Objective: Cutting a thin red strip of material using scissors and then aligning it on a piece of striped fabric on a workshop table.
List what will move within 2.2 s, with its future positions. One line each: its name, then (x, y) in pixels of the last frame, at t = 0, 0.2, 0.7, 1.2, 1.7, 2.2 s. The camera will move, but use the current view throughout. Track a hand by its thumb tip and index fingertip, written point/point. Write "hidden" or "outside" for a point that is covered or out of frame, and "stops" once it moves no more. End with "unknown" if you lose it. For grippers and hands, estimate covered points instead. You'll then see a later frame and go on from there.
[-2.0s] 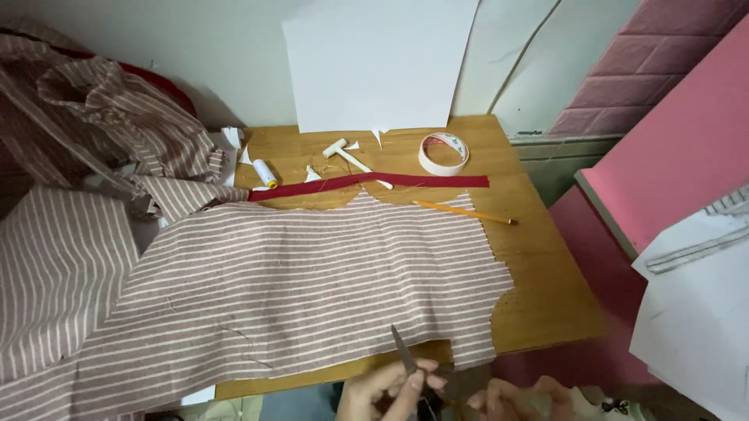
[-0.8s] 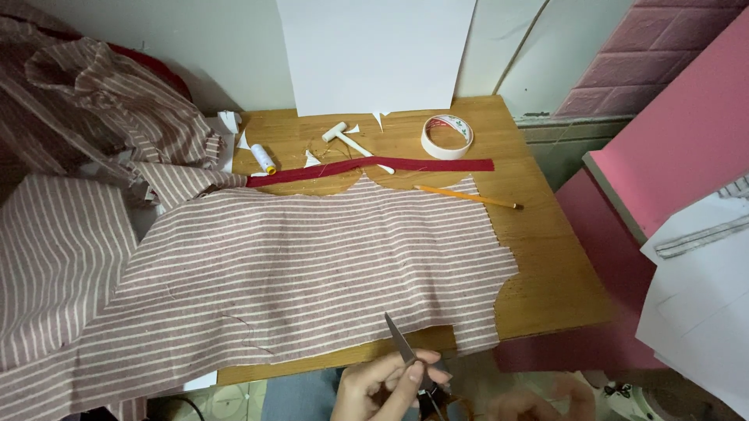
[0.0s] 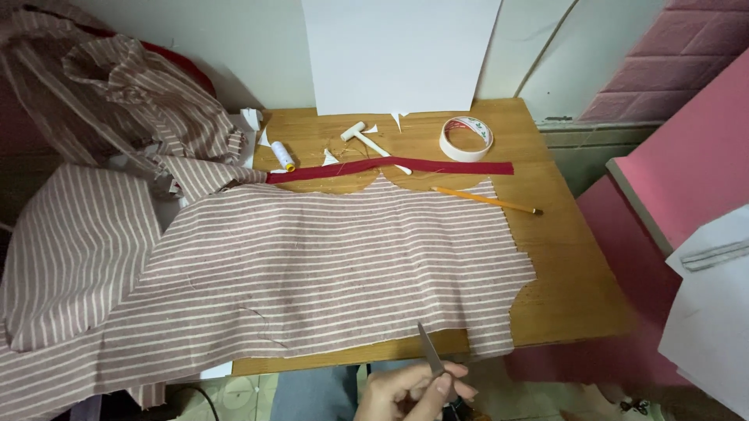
orange-handled scissors: (449, 394) (449, 395) (363, 325) (349, 326) stops
yellow pencil: (487, 200) (487, 200) (487, 200) (480, 199) (463, 158) (462, 150)
left hand: (452, 377)/(466, 372) (453, 378)/(466, 372) (360, 304)/(379, 299) (353, 297)/(371, 297) (355, 294)/(373, 290) (357, 296)/(373, 289)

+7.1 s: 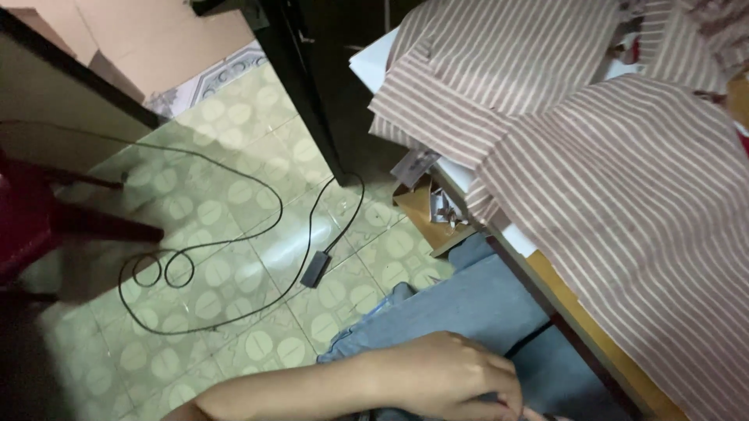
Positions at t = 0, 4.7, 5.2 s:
left hand: (513, 419)/outside outside outside

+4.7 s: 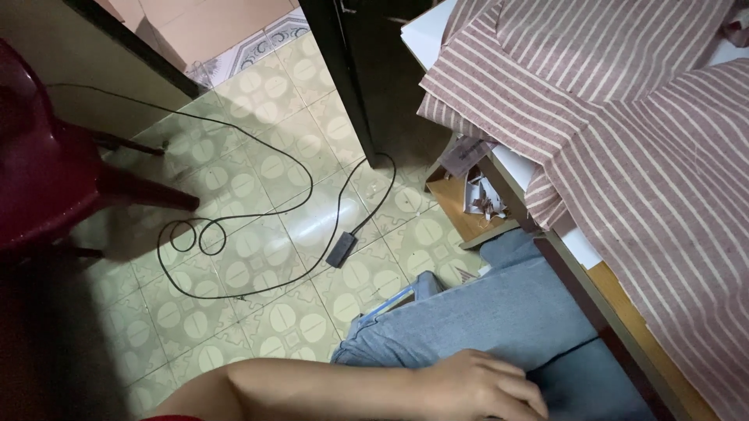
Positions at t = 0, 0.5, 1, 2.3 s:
left hand: outside outside outside outside/(715, 386)

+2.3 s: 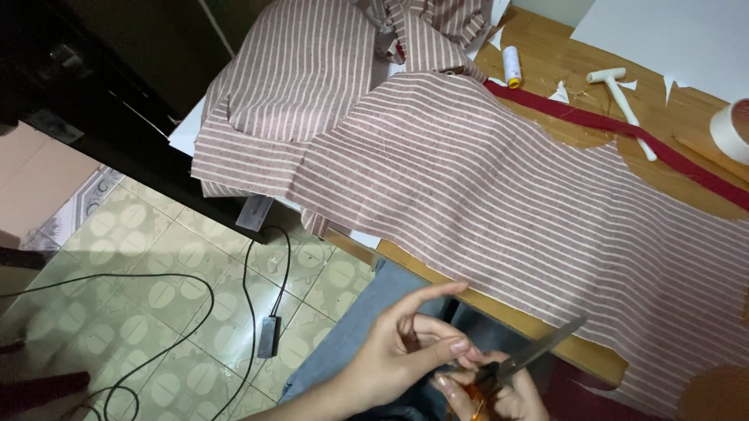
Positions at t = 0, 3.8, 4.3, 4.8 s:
orange-handled scissors: (497, 374) (487, 402) (728, 167) (699, 149)
left hand: (463, 350)/(468, 287) (449, 296)/(404, 304) (620, 148)/(590, 144) (608, 126)/(589, 113)
right hand: (443, 382)/(469, 356) (451, 410)/(408, 396) (641, 163)/(715, 151) (622, 152)/(681, 148)

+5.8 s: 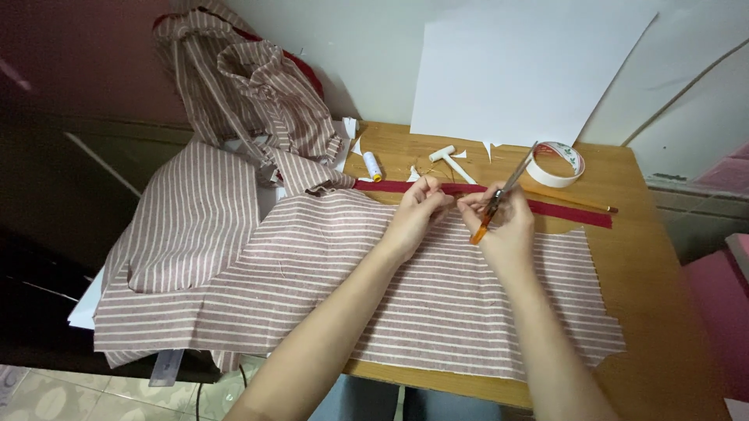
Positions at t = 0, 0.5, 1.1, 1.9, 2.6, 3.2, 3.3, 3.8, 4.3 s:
orange-handled scissors: (497, 199) (547, 191) (527, 192) (507, 193) (502, 192) (508, 191) (510, 191) stops
left hand: (451, 199)/(437, 192) (469, 194)/(474, 196) (468, 197)/(470, 194) (464, 196)/(463, 190) (466, 197)/(464, 190) (460, 193)/(460, 192) stops
right hand: (462, 208)/(488, 199) (497, 189)/(535, 188) (483, 196)/(518, 190) (469, 204)/(497, 194) (466, 210)/(491, 198) (471, 206)/(497, 195) stops

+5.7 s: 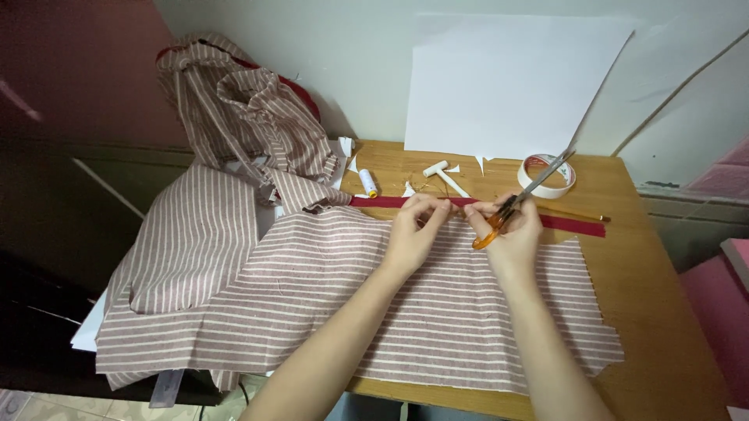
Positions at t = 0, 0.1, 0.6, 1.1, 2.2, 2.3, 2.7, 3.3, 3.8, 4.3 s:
left hand: (448, 204)/(450, 212) (449, 205)/(450, 211) (450, 208)/(452, 208) (454, 209)/(453, 206) (455, 206)/(456, 205) (451, 204)/(456, 204) (443, 197)/(447, 197) stops

